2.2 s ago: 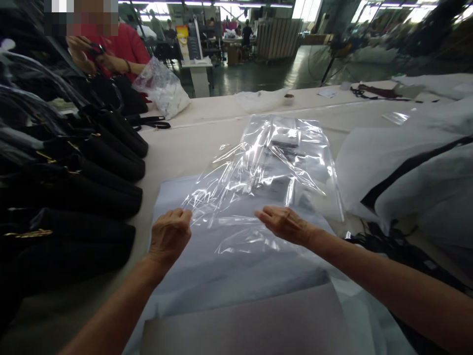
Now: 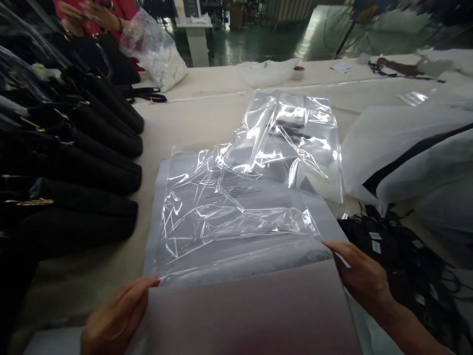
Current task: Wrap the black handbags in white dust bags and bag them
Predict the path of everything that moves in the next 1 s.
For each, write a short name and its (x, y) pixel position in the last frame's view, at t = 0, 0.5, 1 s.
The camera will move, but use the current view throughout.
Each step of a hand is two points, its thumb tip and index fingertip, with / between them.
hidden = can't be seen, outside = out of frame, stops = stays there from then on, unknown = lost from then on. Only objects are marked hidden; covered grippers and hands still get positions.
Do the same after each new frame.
left hand: (154, 295)/(158, 281) (144, 255)/(152, 261) (169, 302)/(154, 294)
right hand: (329, 253)/(321, 245) (326, 242)/(327, 244) (326, 274)/(337, 257)

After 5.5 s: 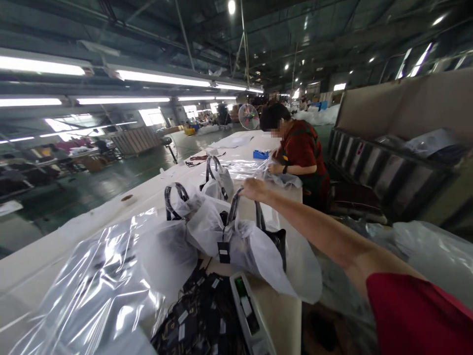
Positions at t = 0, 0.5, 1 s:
wrapped black handbag with tag: (251, 247) (276, 197) (291, 167)

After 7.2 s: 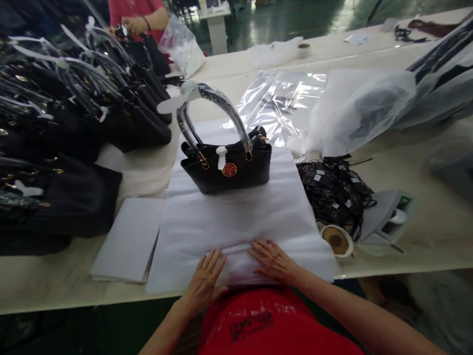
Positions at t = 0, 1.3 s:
white dust bag: (236, 227) (222, 179)
left hand: (223, 286)/(227, 260) (217, 176)/(215, 163)
right hand: (255, 272)/(247, 253) (249, 166)/(238, 162)

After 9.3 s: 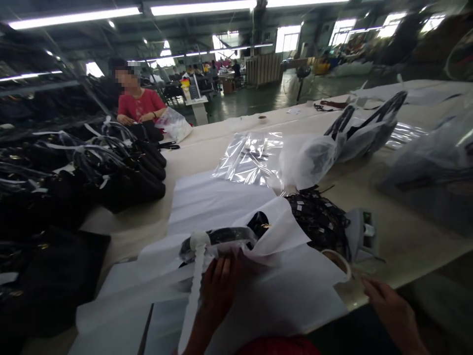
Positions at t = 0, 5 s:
black handbag with gold emblem: (225, 251) (225, 231)
white dust bag: (218, 261) (231, 236)
left hand: (227, 275)/(236, 260) (291, 250)/(291, 248)

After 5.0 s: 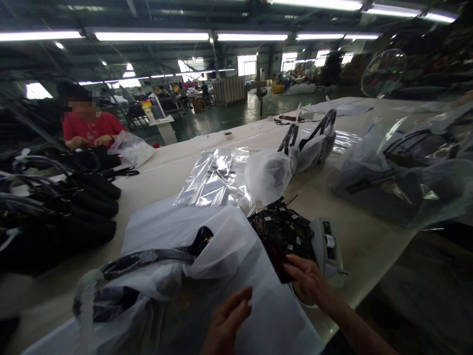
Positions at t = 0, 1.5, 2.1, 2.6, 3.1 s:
black handbag with gold emblem: (159, 286) (159, 286) (159, 286) (175, 292) (171, 286)
white dust bag: (177, 281) (177, 281) (177, 281) (186, 298) (171, 310)
black hang tag with cord: (279, 264) outside outside (151, 311) (139, 309)
left hand: (243, 301)/(248, 292) outside outside/(86, 340) (161, 354)/(165, 330) (128, 312)/(141, 302)
right hand: (284, 263)/(273, 264) outside outside (143, 310)/(146, 311) (139, 307)/(138, 312)

